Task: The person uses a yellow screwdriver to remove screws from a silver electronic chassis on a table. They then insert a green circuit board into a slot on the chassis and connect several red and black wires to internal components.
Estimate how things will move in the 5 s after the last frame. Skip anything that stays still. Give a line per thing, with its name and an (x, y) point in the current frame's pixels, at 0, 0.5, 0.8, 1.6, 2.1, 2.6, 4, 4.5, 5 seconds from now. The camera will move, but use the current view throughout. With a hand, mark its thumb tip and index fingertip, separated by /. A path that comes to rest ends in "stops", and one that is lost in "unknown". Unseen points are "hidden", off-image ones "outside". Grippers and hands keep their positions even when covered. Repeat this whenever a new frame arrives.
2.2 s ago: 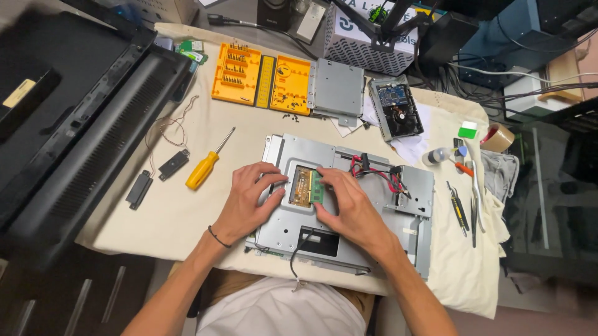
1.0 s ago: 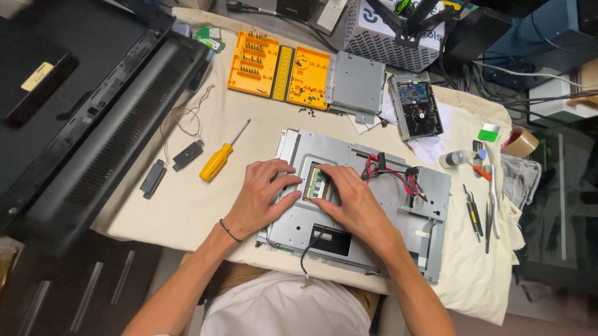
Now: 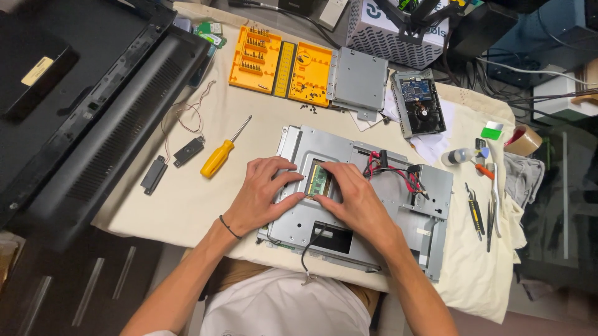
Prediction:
green RAM circuit board: (319, 181) (317, 180) (317, 180) (318, 181) (317, 179) (316, 180) (315, 182) (315, 182) (279, 170)
left hand: (303, 196)/(301, 179) (302, 194)/(301, 178) (302, 192)/(302, 178) (302, 191)/(302, 177) (302, 190)/(301, 177) (303, 192)/(301, 178) (303, 191)/(301, 178) (302, 191)/(300, 179) (296, 187)/(291, 162)
right hand: (321, 198)/(320, 166) (317, 197)/(318, 167) (318, 196)/(319, 168) (323, 191)/(326, 173) (323, 183)/(326, 183) (323, 182)/(324, 184) (319, 185)/(326, 188) (323, 185)/(323, 185) (452, 221)/(452, 217)

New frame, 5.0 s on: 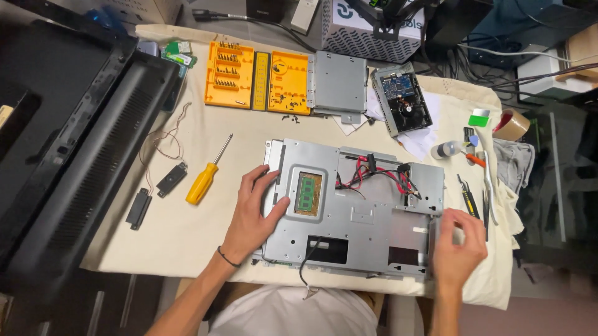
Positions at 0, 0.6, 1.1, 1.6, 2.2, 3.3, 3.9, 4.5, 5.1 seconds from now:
large silver metal chassis: (349, 209) (349, 211) (318, 202) (321, 200) (322, 203) (318, 206) stops
slim silver optical drive in bracket: (338, 84) (338, 84) (338, 84) (338, 84) (338, 84) (390, 58) (326, 83) (347, 74) (433, 151)
left hand: (285, 199)/(278, 174) (273, 206)/(269, 172) (236, 195)/(238, 170) (236, 193)/(237, 169) (241, 191)/(237, 164) (242, 188)/(229, 159) (241, 188)/(227, 159) (242, 188)/(229, 161) (261, 197)/(264, 180)
right hand: (447, 215)/(447, 211) (435, 234)/(438, 216) (408, 217)/(408, 206) (415, 131)/(427, 118) (343, 118)/(346, 65) (381, 89)/(405, 30) (325, 113)/(336, 66) (342, 105)/(360, 46) (415, 186)/(462, 127)

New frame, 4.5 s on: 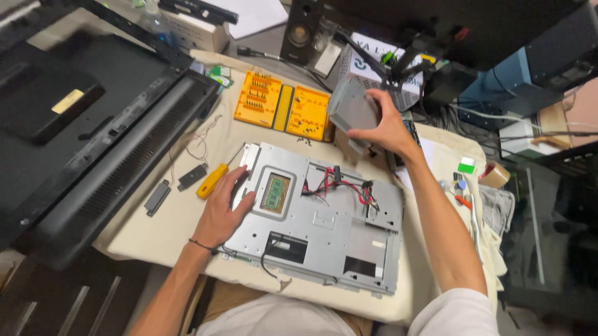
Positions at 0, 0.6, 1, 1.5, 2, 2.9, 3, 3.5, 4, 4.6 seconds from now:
slim silver optical drive in bracket: (355, 112) (423, 182) (417, 223) (397, 226) (407, 232) (432, 243) (434, 247) (435, 251) stops
red and black cable bundle: (348, 186) (348, 186) (357, 193) (354, 187) (347, 187) (354, 186) (353, 186) (356, 203) (354, 209) (348, 239)
left hand: (254, 191)/(245, 168) (271, 200)/(276, 185) (338, 212)/(343, 184) (366, 243)/(368, 224) (318, 187)/(321, 169) (333, 172)/(334, 177) (332, 172)/(331, 179) (356, 208)/(357, 198) (352, 218)/(343, 211) (360, 226)/(350, 222)
right hand: (348, 136)/(368, 92) (406, 210)/(448, 164) (399, 248)/(436, 208) (368, 258)/(417, 215) (377, 256)/(428, 230) (401, 260)/(451, 246) (401, 262)/(453, 249) (400, 265)/(455, 255) (402, 267)/(457, 258) (402, 267)/(458, 259)

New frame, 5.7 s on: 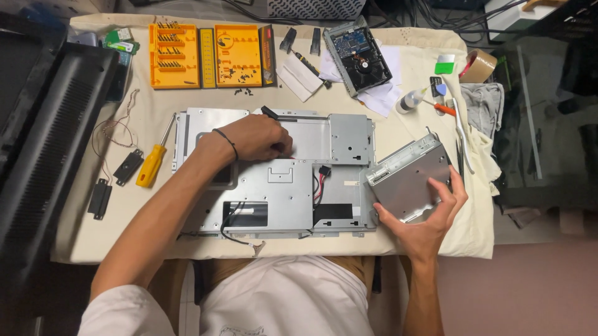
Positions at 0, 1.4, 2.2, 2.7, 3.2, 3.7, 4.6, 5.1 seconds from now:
left hand: (278, 155)/(283, 154) (280, 156)/(277, 155) (286, 157)/(280, 156) (289, 154)/(286, 156) (234, 178)/(241, 172) (247, 182)/(253, 179) (249, 180)/(254, 177) (252, 180)/(256, 178)
right hand: (375, 202)/(432, 181) (379, 205)/(434, 187) (377, 205)/(433, 187) (381, 203)/(437, 186) (387, 193)/(432, 179) (348, 202)/(352, 195) (314, 199)/(316, 199) (331, 191)/(328, 188)

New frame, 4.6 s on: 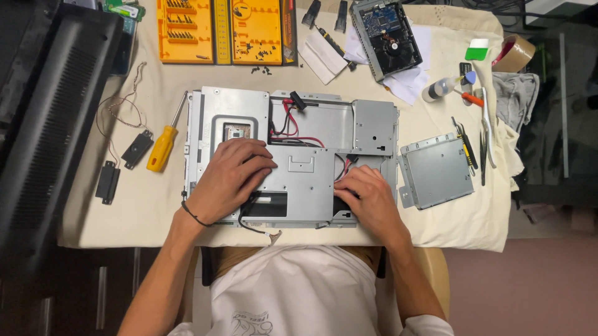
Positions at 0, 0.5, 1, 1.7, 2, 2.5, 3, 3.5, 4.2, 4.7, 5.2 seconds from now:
thin black cable with small white plug: (339, 165) (342, 168) (340, 186) (345, 193) (344, 182) (348, 139) (346, 117) (335, 126) (336, 141) (347, 170) (365, 192)
left hand: (269, 170)/(273, 168) (271, 170)/(275, 168) (309, 179)/(307, 179) (336, 196)/(333, 183) (345, 197)/(333, 186) (333, 139)/(339, 132) (327, 130)/(331, 134) (330, 126)/(341, 123) (327, 132)/(331, 138) (330, 128)/(341, 137) (346, 142)/(344, 139)
right hand: (333, 190)/(335, 191) (352, 183)/(349, 181) (347, 203)/(345, 199) (346, 204)/(355, 200) (346, 203)/(354, 198) (348, 171)/(354, 168) (350, 170)/(359, 161) (371, 166)/(377, 164) (396, 180)/(400, 182) (345, 188)/(343, 170) (350, 187)/(357, 176)

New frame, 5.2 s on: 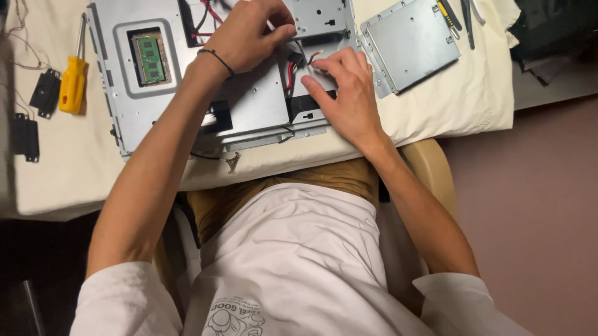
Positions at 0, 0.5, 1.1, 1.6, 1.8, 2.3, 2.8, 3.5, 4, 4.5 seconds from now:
large silver metal chassis: (229, 65) (229, 65) (231, 65) (230, 62) (229, 63) (226, 46) (217, 34) (221, 36) (233, 62) (229, 64)
thin black cable with small white plug: (304, 51) (312, 59) (318, 45) (318, 45) (318, 45) (318, 45) (318, 45) (318, 45) (291, 30) outside
left hand: (294, 30)/(292, 30) (291, 73)/(284, 42) (258, 131)/(235, 114) (251, 133)/(231, 129) (253, 133)/(226, 136) (251, 117)/(203, 110) (244, 93)/(178, 82) (249, 113)/(205, 108) (254, 135)/(239, 132) (262, 27)/(256, 16)
right hand: (306, 79)/(312, 65) (314, 65)/(320, 67) (340, 75)/(350, 58) (345, 82)/(348, 66) (341, 87)/(347, 67) (363, 80)/(366, 48) (397, 63)/(384, 23) (379, 35)/(375, 33) (323, 40)/(320, 35) (315, 47)/(307, 44)

